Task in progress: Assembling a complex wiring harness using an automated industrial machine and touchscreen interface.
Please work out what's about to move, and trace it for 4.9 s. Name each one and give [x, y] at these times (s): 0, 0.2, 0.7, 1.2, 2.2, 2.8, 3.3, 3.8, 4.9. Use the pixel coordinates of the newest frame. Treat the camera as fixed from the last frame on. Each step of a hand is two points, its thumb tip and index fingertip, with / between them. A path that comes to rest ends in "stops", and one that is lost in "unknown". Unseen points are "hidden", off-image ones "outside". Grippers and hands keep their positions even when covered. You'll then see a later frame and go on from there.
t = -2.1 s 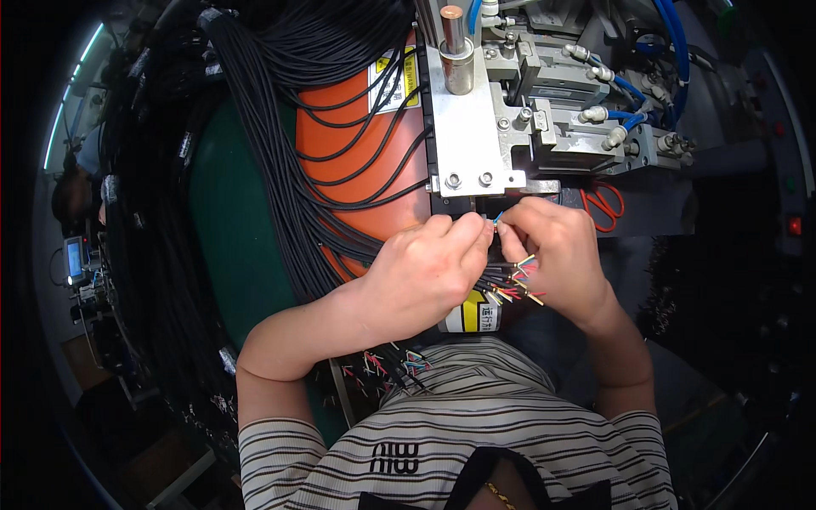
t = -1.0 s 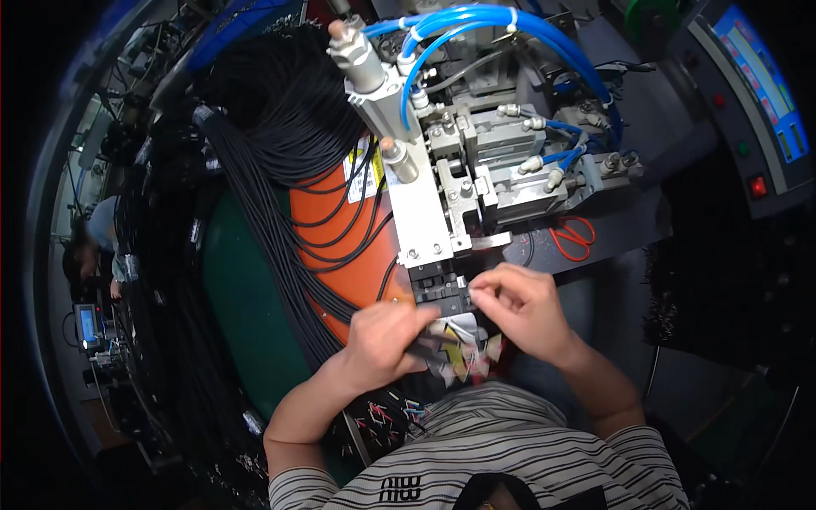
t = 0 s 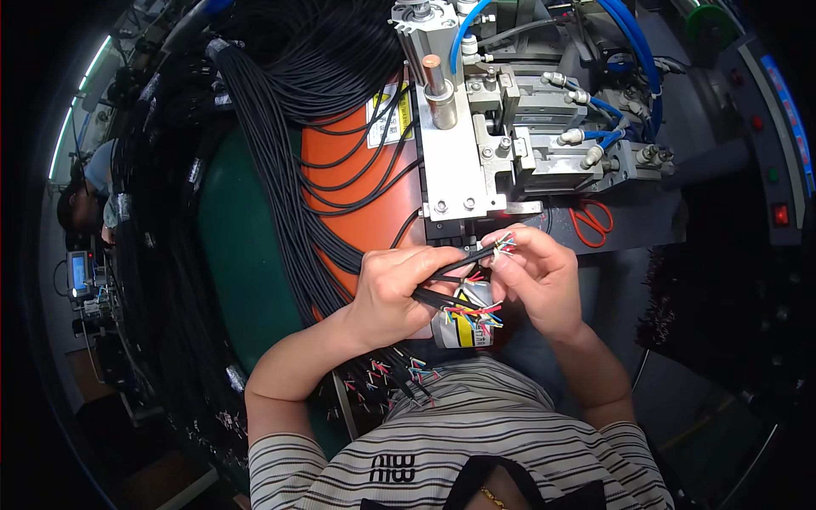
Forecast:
bunch of black cables with colored wire ends: [439, 298] [436, 296] [434, 306] [437, 293] [476, 294] [483, 302] [449, 292] [429, 307] [420, 285]
black cable with colored wire ends: [472, 256] [468, 260] [479, 272] [476, 258] [472, 249] [475, 247] [462, 242] [410, 219] [410, 219]
left hand: [456, 274]/[457, 256] [460, 274]/[457, 261] [471, 295]/[470, 280] [462, 285]/[465, 266] [448, 288]/[467, 245] [454, 289]/[482, 251] [414, 274]/[444, 245] [437, 274]/[436, 251] [457, 283]/[467, 279]
right hand: [493, 260]/[480, 235] [511, 250]/[485, 236] [492, 264]/[479, 263] [499, 259]/[477, 245] [496, 254]/[503, 253] [497, 257]/[497, 247] [495, 243]/[496, 242] [480, 284]/[469, 259] [489, 282]/[478, 263]

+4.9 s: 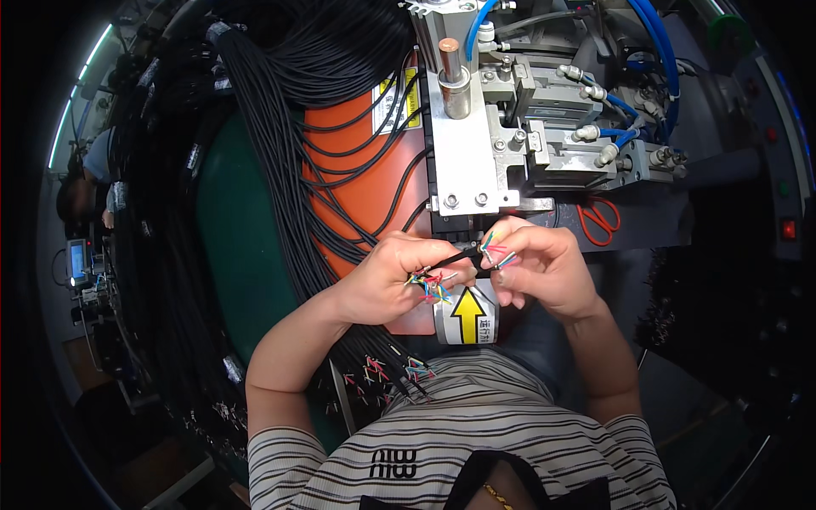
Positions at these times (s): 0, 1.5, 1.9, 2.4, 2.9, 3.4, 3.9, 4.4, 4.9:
bunch of black cables with colored wire ends: [423, 280] [476, 298] [487, 303] [487, 299] [481, 299] [468, 294] [440, 274] [444, 288] [463, 289]
black cable with colored wire ends: [462, 255] [476, 244] [483, 243] [481, 239] [480, 241] [475, 244] [415, 207] stops
black cable with colored wire ends: hidden hidden hidden hidden hidden hidden [498, 266] [490, 255] [481, 245]
left hand: [461, 280]/[472, 275] [448, 282]/[483, 242] [463, 277]/[488, 239] [460, 282]/[488, 239] [458, 281]/[486, 242] [441, 271]/[467, 244] [413, 254]/[429, 220] [471, 271]/[471, 253] [446, 273]/[468, 247]
right hand: [494, 280]/[484, 260] [499, 250]/[503, 248] [505, 247]/[504, 243] [506, 244]/[504, 238] [506, 242]/[506, 231] [499, 237]/[502, 231] [506, 277]/[498, 264] [505, 262]/[488, 245] [507, 245]/[488, 241]

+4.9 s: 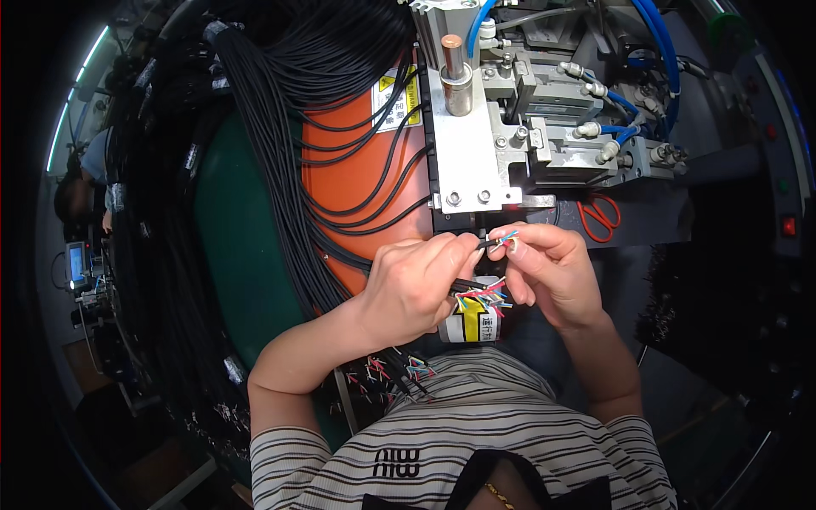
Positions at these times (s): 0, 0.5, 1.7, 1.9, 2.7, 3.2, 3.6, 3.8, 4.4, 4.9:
bunch of black cables with colored wire ends: [467, 288] [457, 303] [445, 300] [442, 305] [447, 293] [468, 294] [462, 293] [466, 297] [467, 300] [485, 299]
black cable with colored wire ends: [485, 244] [480, 259] [474, 264] [471, 269] [490, 260] [483, 246] [481, 247] [481, 245] [479, 245] [488, 240]
left hand: [449, 272]/[471, 245] [452, 286]/[467, 265] [468, 274]/[462, 273] [466, 281]/[462, 278] [465, 284]/[483, 269] [458, 272]/[476, 241] [448, 284]/[479, 244] [447, 285]/[484, 244] [447, 287]/[487, 245] [458, 281]/[493, 239]

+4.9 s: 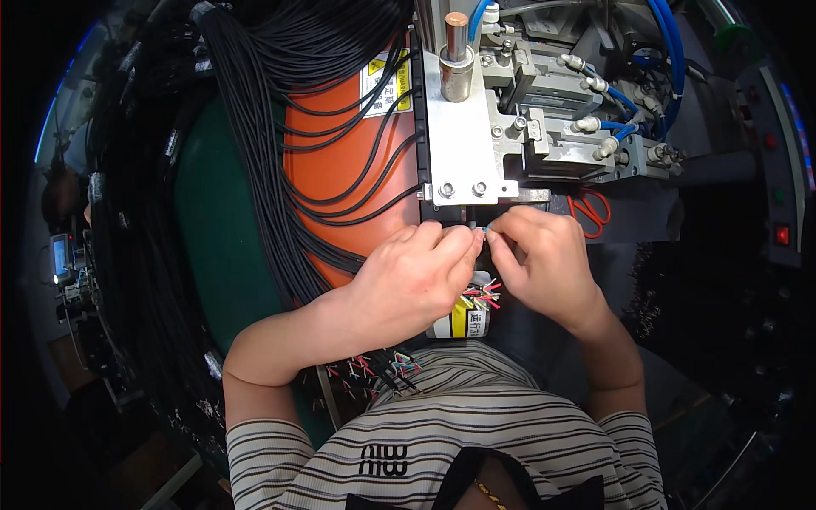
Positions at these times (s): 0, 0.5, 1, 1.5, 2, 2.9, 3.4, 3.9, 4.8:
bunch of black cables with colored wire ends: [472, 293] [471, 294] [440, 286] [424, 285] [416, 264] [432, 280] [461, 283] [461, 288] [457, 301]
black cable with colored wire ends: [477, 232] [476, 234] hidden hidden hidden [406, 201] stops
left hand: [444, 275]/[481, 231] [444, 272]/[477, 232] [417, 272]/[448, 237] [396, 265]/[422, 236] [414, 246]/[418, 231] [451, 259]/[457, 240] [448, 267]/[467, 234] [454, 273]/[473, 241] [460, 275]/[463, 258]
right hand: [499, 240]/[497, 229] [491, 239]/[489, 230] [654, 210]/[649, 192] unknown

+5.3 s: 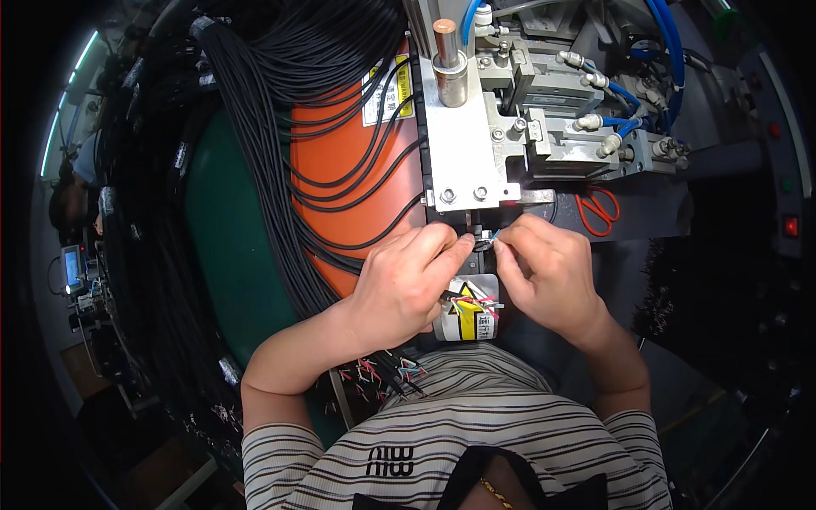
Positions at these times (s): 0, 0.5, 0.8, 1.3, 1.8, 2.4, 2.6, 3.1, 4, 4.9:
bunch of black cables with colored wire ends: [453, 297] [453, 295] [454, 295] [473, 292] [426, 283] [430, 270] [431, 269] [468, 291] [431, 274] [477, 293]
black cable with colored wire ends: [474, 244] [476, 240] [477, 239] [477, 236] [448, 220] [411, 201] stops
black cable with colored wire ends: hidden hidden hidden hidden hidden [475, 242] [481, 240] [483, 256] [478, 259] [482, 238]
left hand: [438, 278]/[470, 238] [436, 276]/[464, 237] [440, 276]/[470, 238] [454, 275]/[480, 237] [409, 258]/[428, 230] [433, 268]/[454, 242] [438, 264]/[460, 237] [461, 274]/[473, 252] [466, 279]/[463, 282] [456, 279]/[484, 240]
right hand: [504, 245]/[506, 243] [503, 242]/[505, 241] [501, 240]/[505, 237] [502, 236]/[504, 231] [503, 243]/[505, 230] [486, 253]/[478, 234] [497, 243]/[481, 233] [491, 243]/[481, 237] [495, 254]/[486, 252] [501, 242]/[504, 237]

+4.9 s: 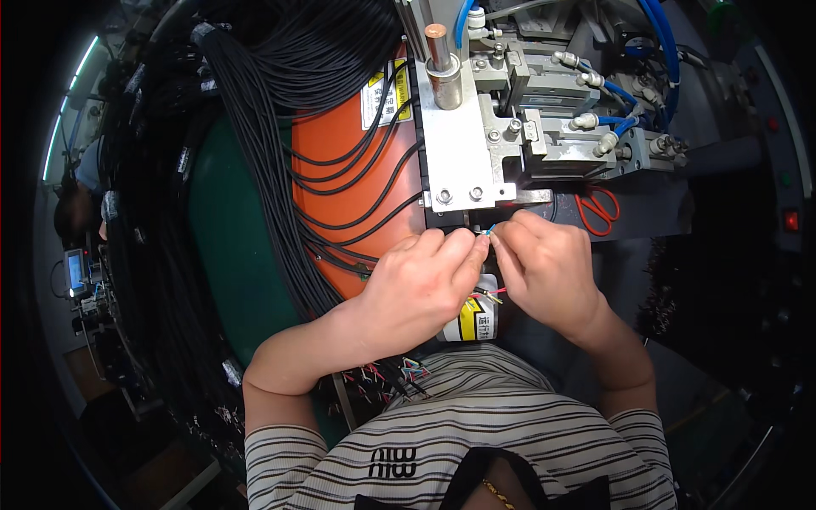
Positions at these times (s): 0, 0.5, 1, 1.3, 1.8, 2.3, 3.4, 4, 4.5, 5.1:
bunch of black cables with colored wire ends: [477, 292] [451, 283] [412, 276] [432, 286] [422, 266] [447, 292] [472, 294] [473, 295] [421, 291] [457, 252]
black cable with colored wire ends: [479, 236] [473, 231] [409, 203] [409, 203] [409, 203] [409, 203] [409, 203] [409, 203] hidden hidden
black cable with colored wire ends: hidden hidden [439, 280] [470, 244] [477, 241] [481, 246] [477, 239] [477, 235] [456, 236] [405, 205]
left hand: [456, 278]/[482, 239] [429, 269]/[461, 236] [419, 247]/[419, 222] [453, 261]/[455, 241] [458, 267]/[462, 253] [465, 263]/[470, 250] [450, 280]/[485, 239] [455, 276]/[484, 235] [408, 269]/[438, 239] [451, 265]/[454, 245]
right hand: [500, 241]/[503, 236] [495, 233]/[497, 232] [477, 287]/[462, 264] [485, 250]/[475, 236] [502, 242]/[484, 229] [501, 240]/[490, 241] [501, 244]/[501, 239] [497, 237]/[497, 226] [496, 235]/[499, 234] [475, 252]/[474, 233]

